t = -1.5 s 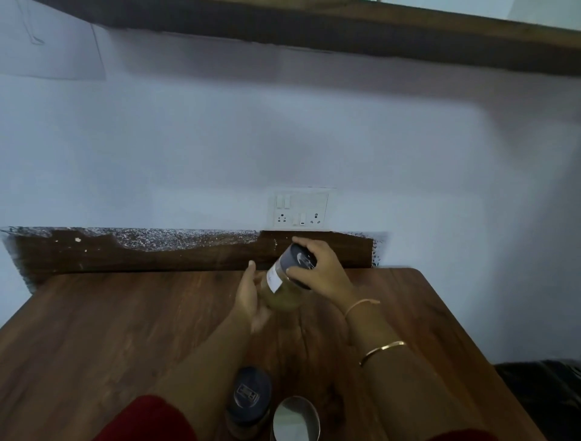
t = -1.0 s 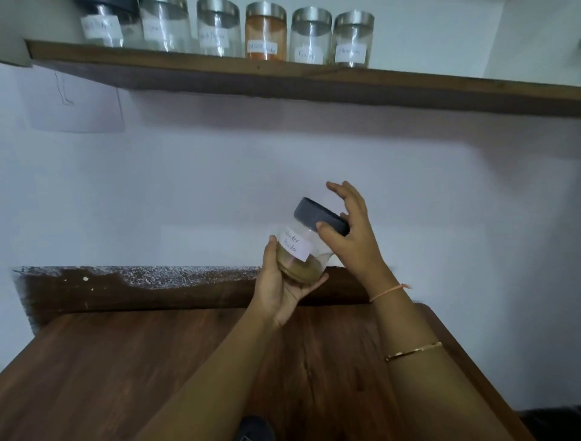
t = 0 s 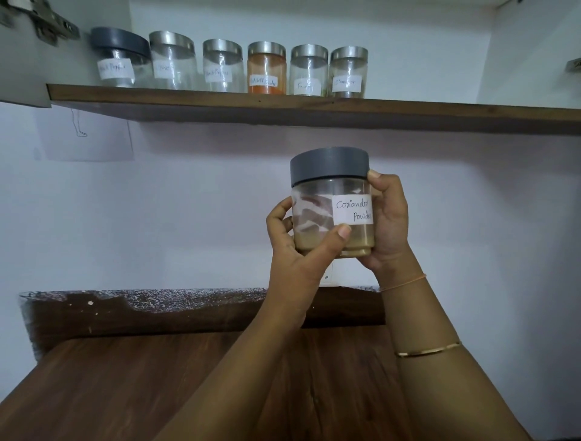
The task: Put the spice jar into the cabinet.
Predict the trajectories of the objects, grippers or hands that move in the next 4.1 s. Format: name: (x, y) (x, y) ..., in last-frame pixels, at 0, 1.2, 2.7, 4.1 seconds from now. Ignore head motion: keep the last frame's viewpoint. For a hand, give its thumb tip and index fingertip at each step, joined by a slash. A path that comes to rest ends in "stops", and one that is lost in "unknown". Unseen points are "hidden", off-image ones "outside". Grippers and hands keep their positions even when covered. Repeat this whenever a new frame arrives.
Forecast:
grey-lidded coriander powder jar: (332, 203) (329, 202) (428, 47) (390, 80)
left hand: (348, 237)/(306, 195) (332, 232)/(315, 205) (370, 106)/(361, 105) (363, 100)/(360, 105)
right hand: (363, 172)/(331, 167) (339, 176)/(355, 150) (403, 56)/(462, 2) (375, 88)/(385, 84)

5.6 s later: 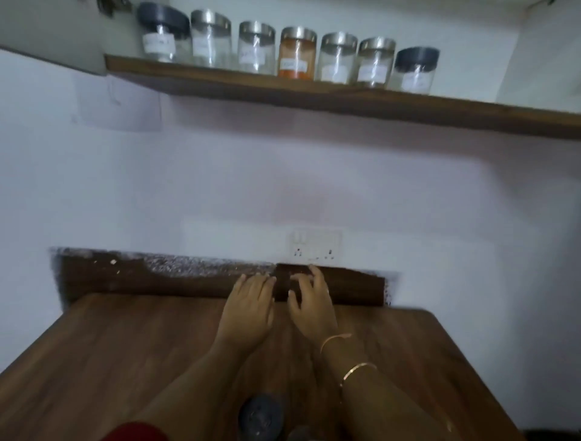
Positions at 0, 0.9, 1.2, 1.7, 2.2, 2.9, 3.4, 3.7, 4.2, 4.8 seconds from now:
grey-lidded garam masala jar: (261, 420) (236, 435) (195, 408) (161, 343) (175, 293) (187, 259) (219, 256) (273, 250) (391, 214) (492, 110)
left hand: (268, 301)/(269, 285) (200, 403)/(202, 392) (180, 381)/(204, 397) (147, 322)/(206, 338) (176, 309)/(185, 291) (214, 320)/(152, 254) (239, 311)/(192, 250) (295, 298)/(251, 250) (397, 245)/(363, 205) (505, 164)/(467, 102)
right hand: (290, 293)/(291, 281) (226, 429)/(253, 385) (207, 394)/(228, 344) (188, 323)/(225, 270) (243, 262)/(250, 258) (252, 254)/(231, 254) (285, 248)/(266, 256) (317, 238)/(312, 236) (383, 217)/(424, 182) (466, 120)/(526, 77)

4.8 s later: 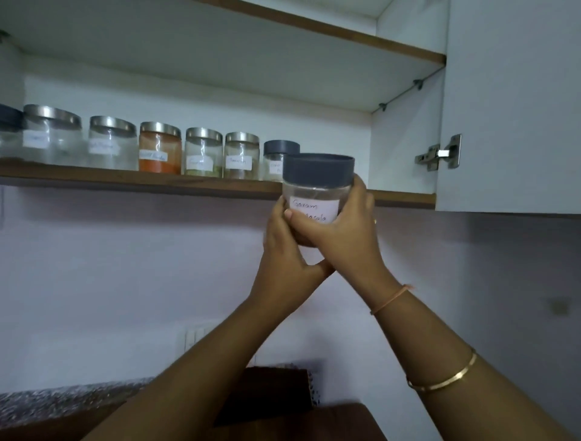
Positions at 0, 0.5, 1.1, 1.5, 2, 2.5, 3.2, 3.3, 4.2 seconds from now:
grey-lidded garam masala jar: (316, 198) (332, 152) (324, 161) (318, 164) stops
left hand: (339, 251)/(292, 192) (285, 204)/(279, 182) (289, 191)/(280, 176) (289, 191)/(280, 175) (284, 203)/(279, 177) (284, 217)/(277, 181) outside/(134, 421) outside outside
right hand: (284, 210)/(336, 168) (313, 159)/(352, 124) (311, 169)/(337, 152) (307, 175)/(326, 164) (308, 188)/(315, 187) (331, 178)/(331, 193) outside/(243, 399) outside outside

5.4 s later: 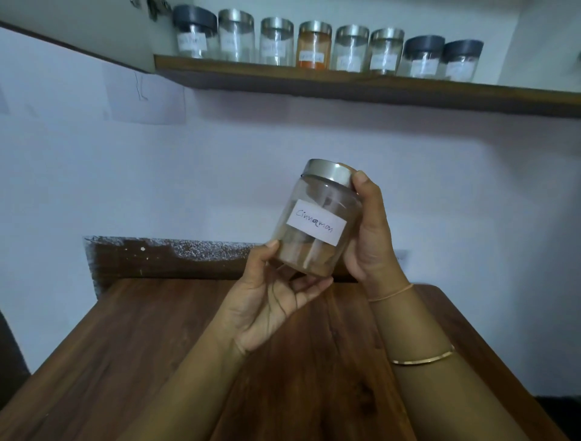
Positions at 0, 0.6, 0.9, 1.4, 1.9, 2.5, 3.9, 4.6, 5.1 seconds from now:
steel-lidded cinnamon jar: (319, 218) (325, 215) (357, 213) (429, 199) (487, 179) (513, 131) (495, 63) (489, 67) (496, 67)
left hand: (288, 244)/(315, 235) (315, 255)/(316, 222) (355, 259)/(342, 220) (436, 222)/(414, 208) (512, 204)/(475, 177) (519, 154)/(504, 134) (489, 96)/(478, 82) (492, 93)/(477, 84) (490, 99)/(481, 87)
right hand: (346, 170)/(325, 173) (364, 158)/(305, 165) (398, 153)/(331, 164) (468, 146)/(429, 146) (531, 128)/(500, 121) (506, 133)/outside (485, 77)/(505, 64) (486, 82)/(502, 75) (497, 76)/(499, 71)

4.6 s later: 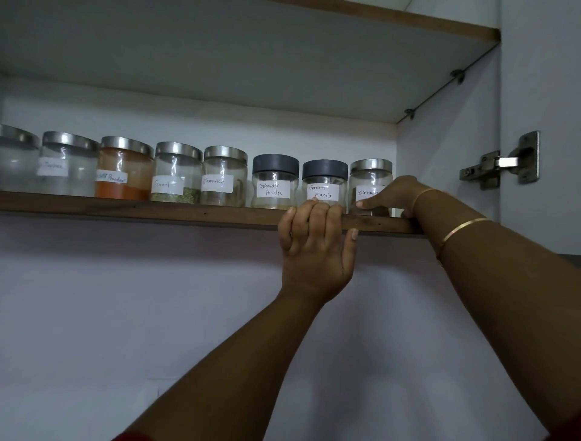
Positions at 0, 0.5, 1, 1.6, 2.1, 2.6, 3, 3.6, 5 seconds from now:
steel-lidded cinnamon jar: (371, 187) (370, 187) (368, 176) stops
steel-lidded cloves jar: (15, 159) (15, 159) (15, 159) (15, 159) (15, 159) outside (7, 167) (20, 170) (16, 182)
steel-lidded black pepper jar: (68, 165) (68, 165) (68, 165) (68, 165) (68, 165) (68, 165) (68, 165) (68, 165) (55, 171)
left hand: (347, 223)/(330, 209) (338, 233)/(330, 215) (201, 177)/(212, 165) outside outside outside outside outside (59, 137)/(67, 142)
right hand: (361, 205)/(383, 196) (357, 199)/(365, 192) (245, 147)/(276, 122) (48, 139)/(84, 117) outside outside/(5, 134) outside/(8, 148) (14, 158)/(39, 157) (83, 138)/(109, 148)

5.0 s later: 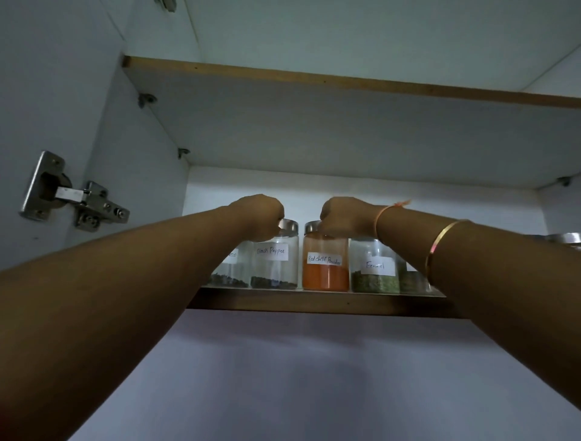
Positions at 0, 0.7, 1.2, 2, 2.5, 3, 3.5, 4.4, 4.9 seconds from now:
steel-lidded red chilli powder jar: (325, 256) (313, 258) (311, 259) (314, 269) (314, 269) (314, 269) (314, 269) (314, 269) hidden
steel-lidded fennel jar: (374, 266) (374, 266) (374, 266) (374, 266) (375, 260) (368, 261) (355, 264) (358, 268) hidden
steel-lidded cinnamon jar: (418, 276) (418, 276) (418, 276) (418, 276) (432, 262) (423, 263) (395, 265) (391, 269) (391, 269)
left hand: (278, 223)/(274, 226) (268, 226)/(274, 222) (269, 236)/(274, 228) (306, 227)/(313, 204) (368, 229)/(372, 212) (374, 231)/(369, 226) (350, 237)/(351, 231) (401, 227)/(403, 200) (477, 223)/(464, 212)
right hand: (312, 224)/(323, 231) (308, 229)/(311, 227) (308, 239)/(310, 235) (352, 215)/(341, 204) (424, 219)/(414, 214) (412, 232)/(429, 241) (396, 241)/(391, 243) (444, 221)/(424, 203) (512, 220)/(495, 208)

